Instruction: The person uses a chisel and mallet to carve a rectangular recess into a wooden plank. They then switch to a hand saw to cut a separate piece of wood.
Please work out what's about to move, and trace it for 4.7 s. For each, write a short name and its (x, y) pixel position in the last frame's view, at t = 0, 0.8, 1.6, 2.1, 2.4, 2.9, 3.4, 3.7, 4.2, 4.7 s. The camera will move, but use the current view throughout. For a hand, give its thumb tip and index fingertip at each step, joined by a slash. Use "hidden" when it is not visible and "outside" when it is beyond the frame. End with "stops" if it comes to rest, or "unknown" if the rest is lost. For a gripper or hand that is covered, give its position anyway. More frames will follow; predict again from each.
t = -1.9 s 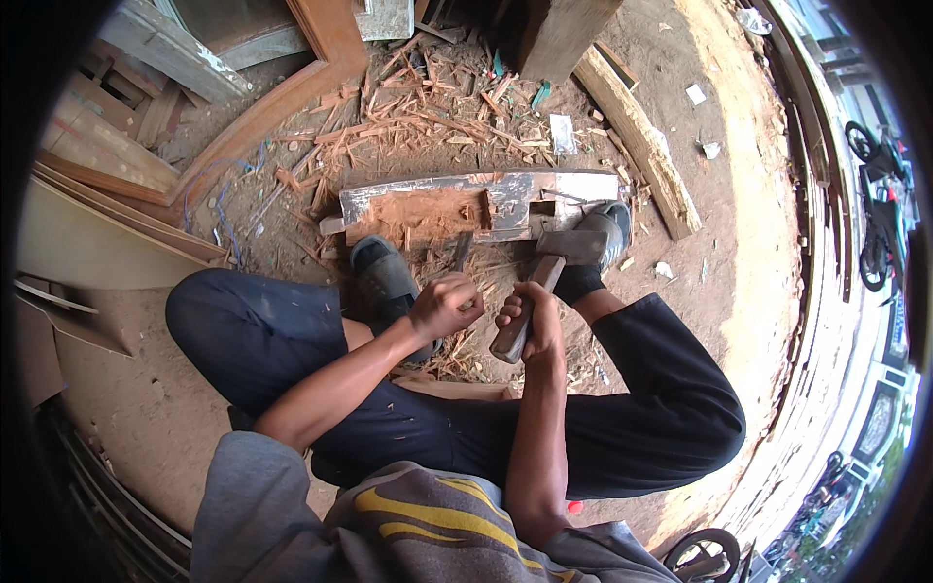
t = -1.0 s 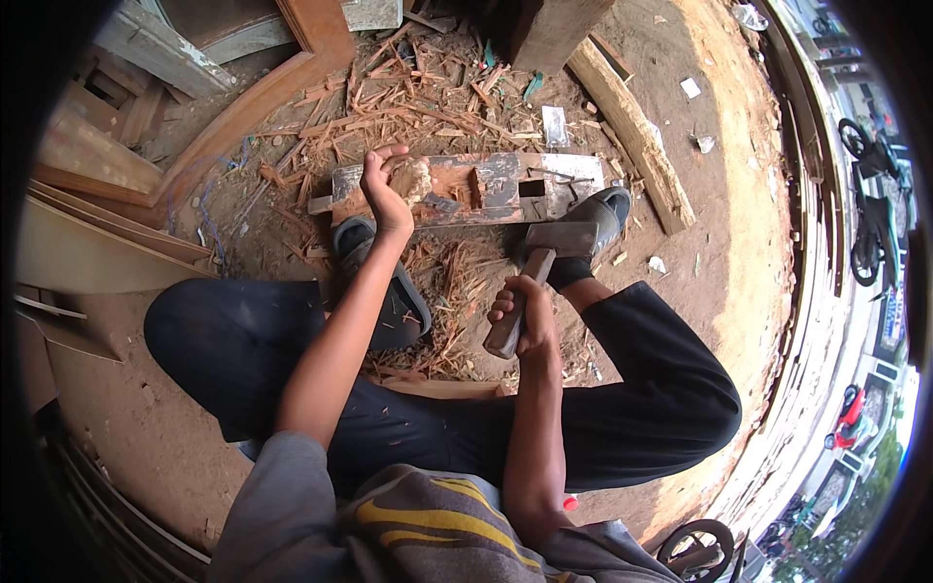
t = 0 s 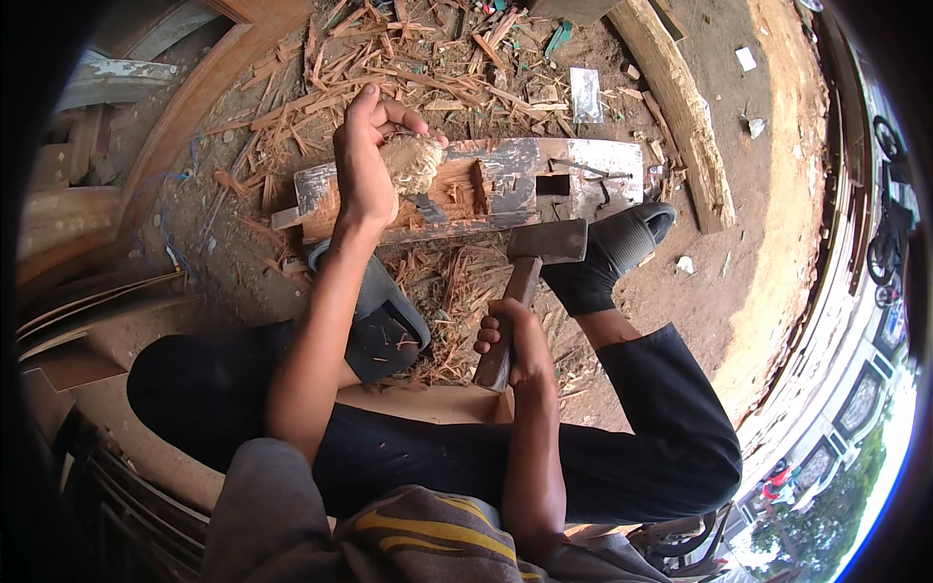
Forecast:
chisel with frayed wooden handle: (417, 178) (432, 176) (426, 165) (439, 147) (442, 145) (454, 159) (464, 165) (447, 164) (458, 169) (446, 163)
hatchet-like mallet: (522, 284) (521, 284) (598, 289) (759, 152) (511, 272) (493, 283) hidden (492, 283) hidden (528, 304)
left hand: (360, 87)/(413, 121) (399, 97)/(444, 130) (453, 140)/(447, 150) (474, 148)/(469, 138) (472, 149)/(469, 137) (491, 164)/(492, 155) (488, 169)/(485, 163) (475, 160)/(472, 146) (480, 171)/(477, 166) (475, 169)/(468, 154)
right hand: (494, 301)/(497, 307) (495, 297)/(496, 304) (568, 293)/(572, 305) (551, 178)/(572, 221) (457, 373)/(495, 346) (478, 345)/(498, 352) unknown

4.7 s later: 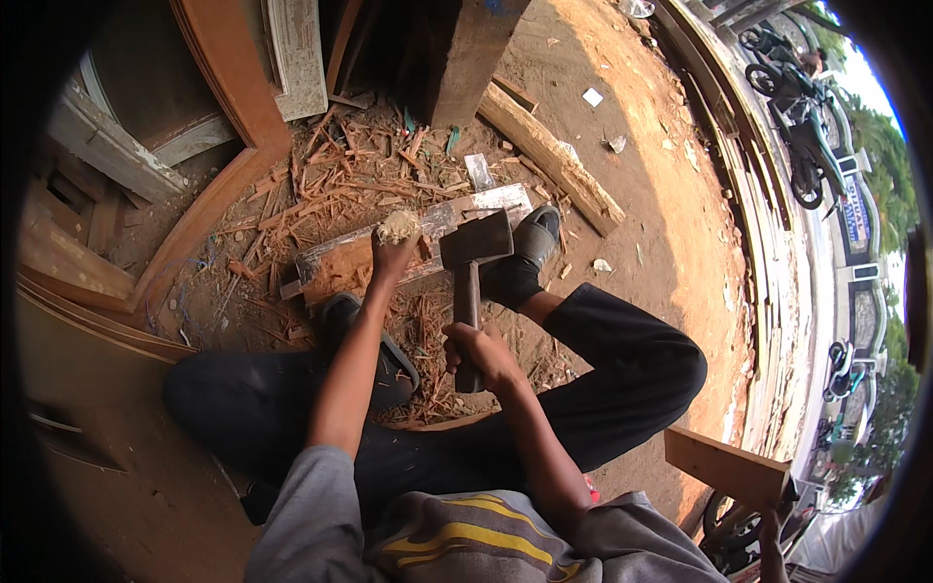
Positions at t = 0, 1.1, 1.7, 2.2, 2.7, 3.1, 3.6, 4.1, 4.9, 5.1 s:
chisel with frayed wooden handle: (399, 230) (373, 244) (385, 244) (380, 245) (376, 246) (377, 246) (370, 250) (359, 226) (385, 206) (391, 203)
hatchet-like mallet: (468, 284) (428, 332) (439, 339) (431, 337) (431, 335) (432, 335) (439, 330) (444, 332) stops
left hand: (417, 229)/(411, 223) (357, 230)/(373, 226) (369, 231)/(387, 235) (364, 230)/(383, 232) (359, 232)/(376, 232) (360, 231)/(378, 231) (347, 236)/(367, 237) (319, 194)/(346, 202) (349, 154)/(378, 170) (370, 151)/(393, 176)
right hand: (446, 330)/(451, 337) (406, 344)/(408, 348) (415, 349)/(425, 353) (407, 348)/(422, 350) (404, 347)/(421, 347) (405, 350)/(424, 350) (416, 334)/(420, 340) (426, 321)/(425, 325) (426, 329)/(425, 333) (425, 327)/(425, 334)

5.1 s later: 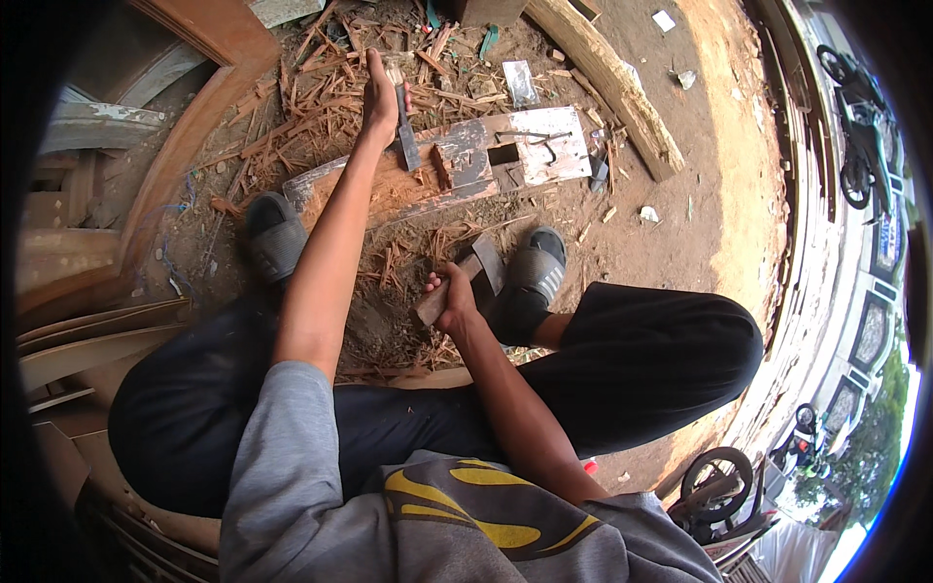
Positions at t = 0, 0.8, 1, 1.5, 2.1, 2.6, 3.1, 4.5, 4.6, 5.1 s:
chisel with frayed wooden handle: (401, 117) (405, 114) (405, 119) (404, 120) (415, 114) (417, 125) (410, 127) (373, 178) (367, 205) (380, 199)
hatchet-like mallet: (462, 275) (467, 275) (470, 275) (477, 280) outside outside (427, 5) hidden hidden hidden
left hand: (373, 52)/(404, 82) (415, 66)/(416, 83) (409, 66)/(407, 89) (412, 67)/(409, 94) (425, 76)/(425, 89) (428, 87)/(429, 101) (422, 88)/(423, 101) (383, 149)/(374, 174) (390, 161)/(380, 187) (409, 201)/(401, 184)
right hand: (439, 265)/(438, 273) (462, 252)/(455, 264) (463, 253)/(457, 267) (459, 269)/(461, 278) outside outside outside/(409, 10) (606, 311)/(607, 311) (599, 329)/(599, 329) (584, 384)/(583, 384)

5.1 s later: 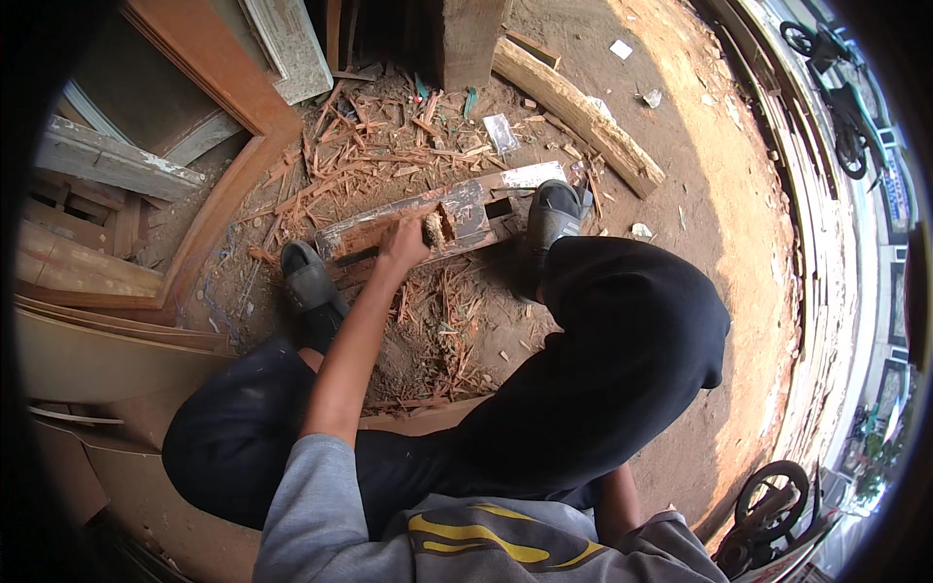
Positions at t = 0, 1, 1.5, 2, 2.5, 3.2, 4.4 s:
chisel with frayed wooden handle: (397, 245) (409, 247) (407, 244) (412, 243) (426, 234) (491, 187) (400, 247)
hatchet-like mallet: hidden hidden hidden (620, 308) (597, 325) stops
left hand: (421, 245)/(413, 232) (437, 262)/(418, 231) (438, 265)/(419, 223) (435, 268)/(420, 217) (420, 275)/(421, 233) (466, 236)/(481, 203) (398, 243)/(393, 232)
right hand: (606, 408)/(606, 410) (583, 420)/(583, 423) (580, 414)/(581, 415) (592, 316)/(597, 311) (497, 259)/(457, 191) (545, 229)/(534, 174) (583, 343)/(589, 355)

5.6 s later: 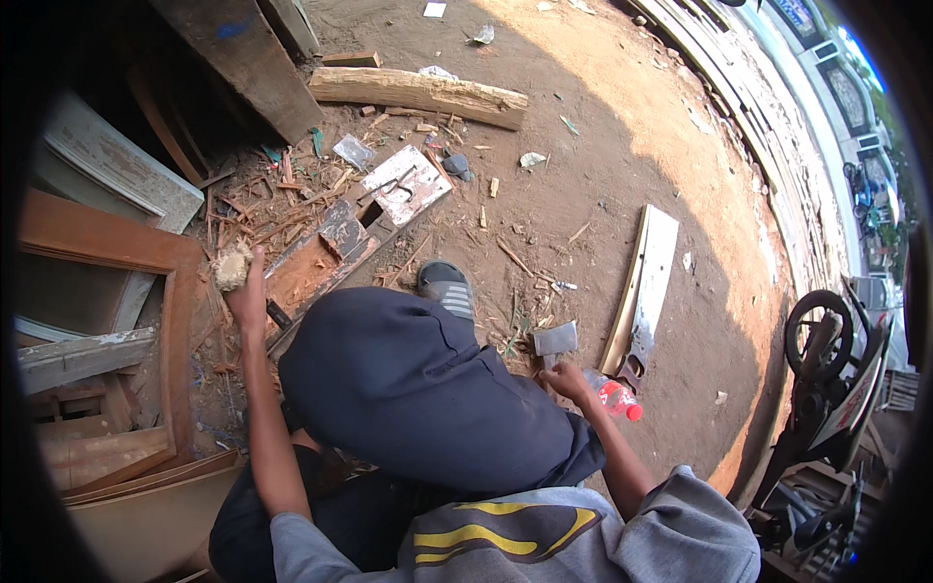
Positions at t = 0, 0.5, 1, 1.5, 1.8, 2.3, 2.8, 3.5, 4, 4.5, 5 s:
chisel with frayed wooden handle: (248, 284) (432, 93) (548, 353) (577, 356) (577, 356) (577, 356) (577, 356) (577, 356) hidden hidden hidden
hand saw: (646, 313) (646, 313) (646, 313) (646, 313) (646, 313) (646, 303) (641, 301) (652, 278) (695, 138) (286, 241) (323, 204)
pale wooden board: (634, 291) (634, 291) (634, 291) (634, 291) (634, 291) (630, 289) (627, 286) (670, 276) (677, 158) (318, 269) (321, 295)
left hand: (258, 253)/(260, 267) (470, 113)/(434, 87) outside outside (458, 515)/(527, 557) (279, 284)/(318, 356) (131, 272)/(153, 298) (123, 264)/(139, 281) (180, 269)/(193, 274) (246, 319)/(285, 285) (266, 336)/(282, 325)
right hand: (540, 376)/(552, 373) (423, 178)/(430, 182) (546, 381)/(554, 385) (654, 328)/(652, 326) (630, 366)/(626, 378) (629, 349)/(621, 361) (623, 350)/(614, 364) (682, 343)/(679, 338) (785, 171)/(792, 164) (401, 210)/(389, 203) (401, 202)/(388, 196)

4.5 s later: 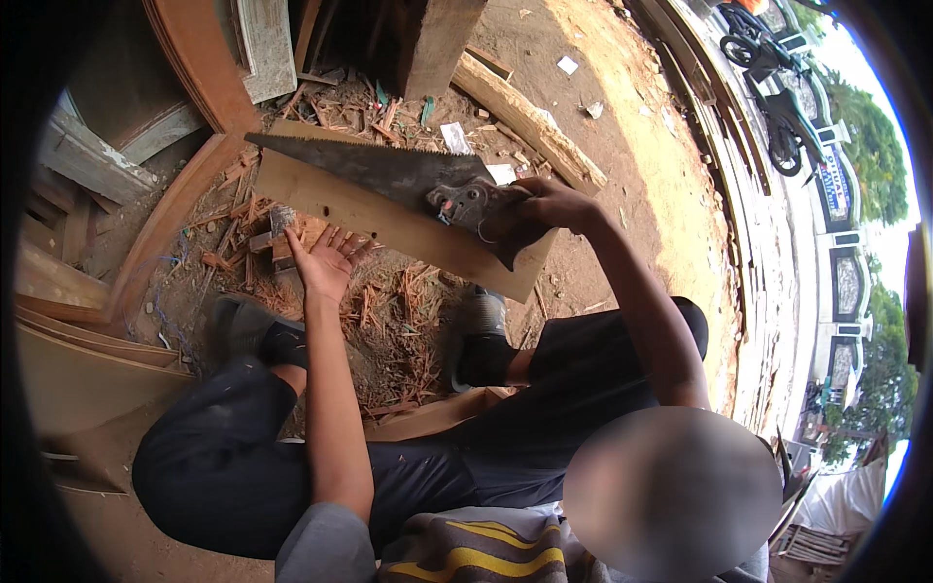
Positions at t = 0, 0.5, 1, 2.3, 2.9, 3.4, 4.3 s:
painted plank with carved recess: (284, 236) (284, 236) (284, 236) (382, 221) (401, 232) (391, 241) (371, 242)
hand saw: (408, 178) (433, 170) (555, 199) (549, 221) stops
pale wooden board: (397, 222) (361, 249) (333, 245) (233, 219) (239, 216) (243, 207) (252, 196)
left hand: (287, 226)/(338, 217) (284, 256)/(297, 255) (252, 273)/(267, 271) (153, 290)/(162, 260) (156, 280)/(168, 251) (152, 278)/(164, 244) (144, 271)/(166, 240)
right hand: (514, 215)/(499, 203) (487, 208)/(475, 196) (581, 258)/(574, 249) (443, 259)/(438, 232) (407, 262)/(405, 200) (372, 256)/(363, 231) (437, 250)/(425, 204)

